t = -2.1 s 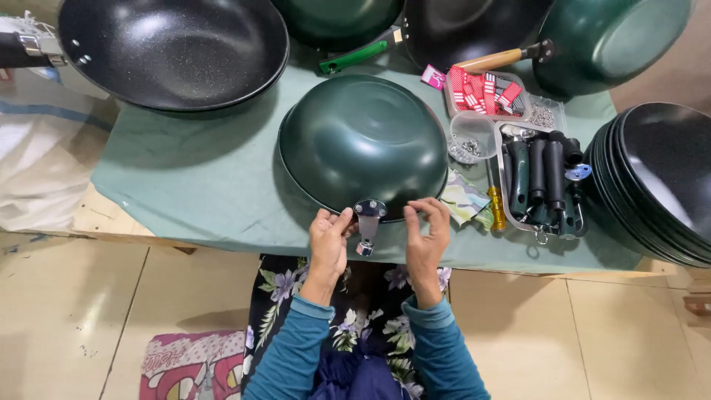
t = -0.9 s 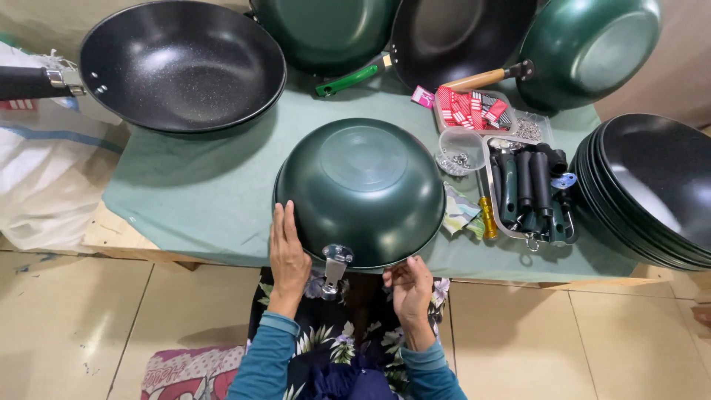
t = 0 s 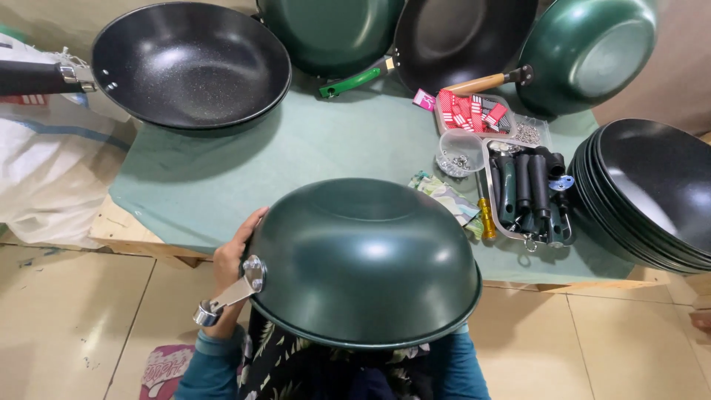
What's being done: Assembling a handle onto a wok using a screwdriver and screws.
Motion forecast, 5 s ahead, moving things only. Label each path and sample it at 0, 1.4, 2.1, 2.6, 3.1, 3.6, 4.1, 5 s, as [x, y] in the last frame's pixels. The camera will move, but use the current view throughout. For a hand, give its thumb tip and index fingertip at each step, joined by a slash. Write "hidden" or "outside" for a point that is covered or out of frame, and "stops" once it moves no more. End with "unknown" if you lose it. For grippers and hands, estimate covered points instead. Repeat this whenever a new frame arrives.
green wok with black interior and metal handle bracket: [364, 262] [365, 135] [362, 159] [359, 174] [351, 173] stops
yellow-handled screwdriver: [483, 208] [483, 208] [483, 208] [483, 208] [483, 208] [487, 213] [480, 231] [390, 221]
left hand: [259, 241]/[263, 209] [287, 176]/[287, 186] [289, 186]/[289, 200] [293, 184]/[293, 209] [347, 251]/[361, 262] [487, 233]/[492, 229] [476, 234]/[473, 220] [373, 213]/[378, 192]
right hand: [452, 234]/[457, 232] [452, 157]/[465, 151] [445, 163]/[455, 142] [440, 173]/[445, 156] [476, 211]/[473, 204] [489, 241]/[495, 232] [475, 261]/[486, 248] [399, 255]/[397, 233]

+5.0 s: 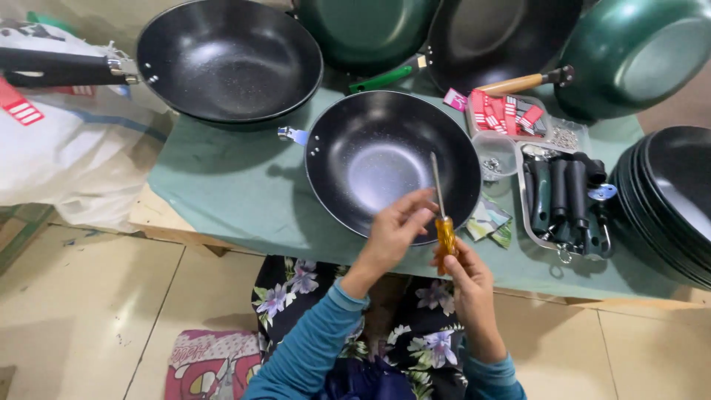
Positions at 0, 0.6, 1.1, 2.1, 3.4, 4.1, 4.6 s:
green wok with black interior and metal handle bracket: [392, 167] [408, 175] [407, 179] [401, 178] stops
yellow-handled screwdriver: [443, 222] [387, 157] [377, 157] [374, 146] [375, 148] stops
left hand: [428, 212]/[434, 191] [310, 147]/[310, 140] [323, 159]/[320, 152] [316, 158]/[314, 153] [314, 165]/[312, 156] [313, 161]/[312, 152] [314, 164]/[313, 151]
right hand: [448, 259]/[447, 235] [408, 170]/[410, 159] [400, 167]/[400, 158] [410, 151]/[408, 134] [416, 151]/[417, 137] [416, 149]/[414, 143] [416, 148]/[414, 146]

